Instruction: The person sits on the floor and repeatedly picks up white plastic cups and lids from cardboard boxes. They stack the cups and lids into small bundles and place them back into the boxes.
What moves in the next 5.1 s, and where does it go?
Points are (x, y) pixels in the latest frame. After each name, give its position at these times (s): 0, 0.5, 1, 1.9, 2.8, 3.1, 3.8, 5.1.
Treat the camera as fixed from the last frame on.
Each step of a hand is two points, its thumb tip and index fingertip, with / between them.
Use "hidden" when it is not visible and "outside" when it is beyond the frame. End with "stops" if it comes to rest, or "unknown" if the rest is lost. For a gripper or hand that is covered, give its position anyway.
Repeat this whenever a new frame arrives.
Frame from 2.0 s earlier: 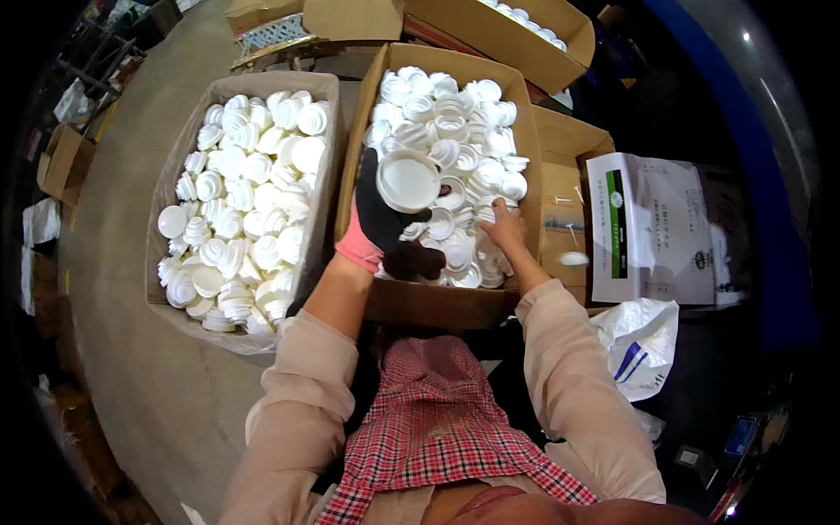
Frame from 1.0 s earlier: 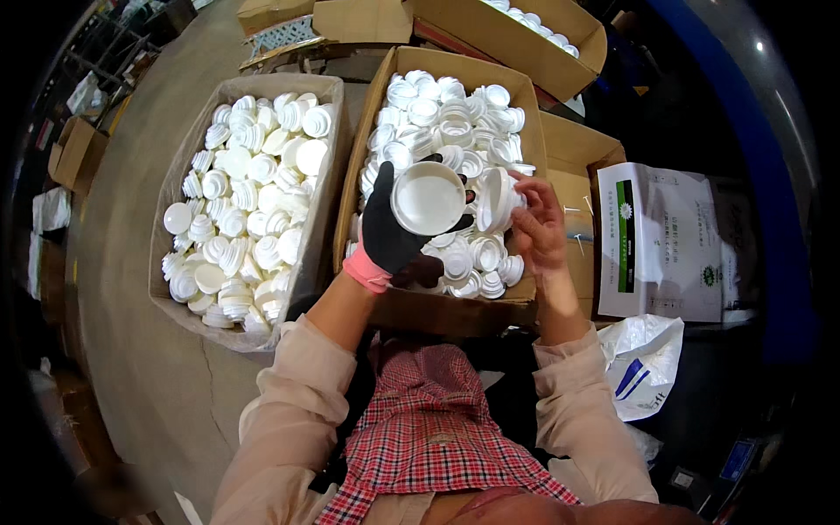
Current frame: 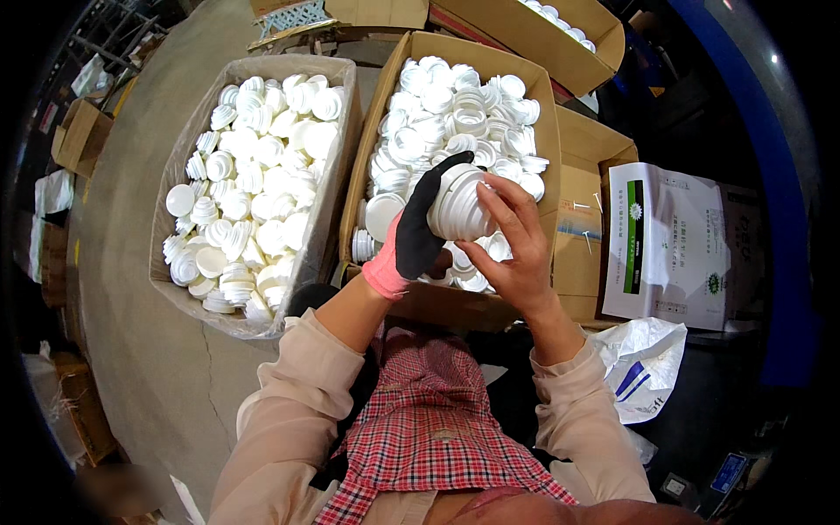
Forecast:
white round plastic lid: (448, 199) (452, 196) (494, 212) (462, 212) (463, 227) (454, 223) hidden hidden
white stepped plastic cap: (469, 205) (470, 205) (502, 220) (466, 206) (465, 221) (456, 217) hidden hidden
white round plastic lid: (385, 215) (385, 215) (385, 215) (385, 215) (385, 215) (385, 215) hidden (419, 189)
left hand: (458, 242)/(460, 164) (463, 224)/(458, 163) (480, 239)/(466, 202) (440, 186)/(462, 200) (455, 217)/(465, 205) (447, 219)/(456, 204) (338, 161)/(343, 143) (438, 214)/(423, 154)
right hand: (467, 245)/(480, 188) (469, 243)/(478, 191) (546, 180)/(513, 197) (464, 260)/(484, 174) (452, 272)/(480, 192) (453, 268)/(470, 189) (394, 219)/(411, 211) (473, 213)/(501, 171)

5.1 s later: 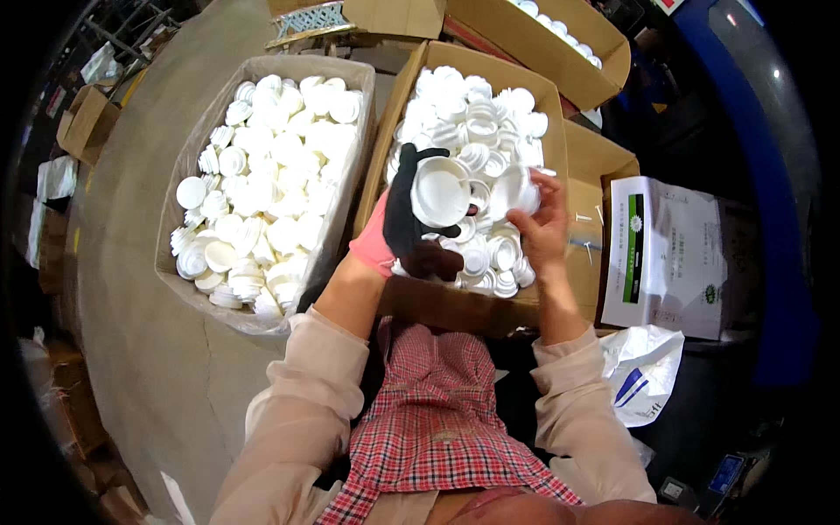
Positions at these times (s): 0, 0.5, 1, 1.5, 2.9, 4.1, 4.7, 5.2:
white round plastic lid: (441, 192) (469, 211) (466, 214) (485, 221) (451, 191) hidden hidden hidden
white stepped plastic cap: (513, 194) (488, 214) (484, 216) (500, 229) (457, 187) hidden hidden hidden
shallow white plastic lid: hidden hidden hidden hidden hidden (519, 259) (572, 256) (489, 212)
left hand: (462, 214)/(448, 158) (480, 199)/(492, 187) (461, 179)/(491, 189) (492, 247)/(489, 213) (430, 180)/(442, 169) (446, 196)/(445, 189) (477, 206)/(482, 206) (480, 229)/(486, 204)
right hand: (492, 216)/(518, 178) (494, 249)/(498, 197) (491, 249)/(484, 205) (522, 208)/(513, 182) (497, 230)/(509, 178) (515, 268)/(528, 246) (566, 267)/(576, 257) (499, 253)/(513, 224)

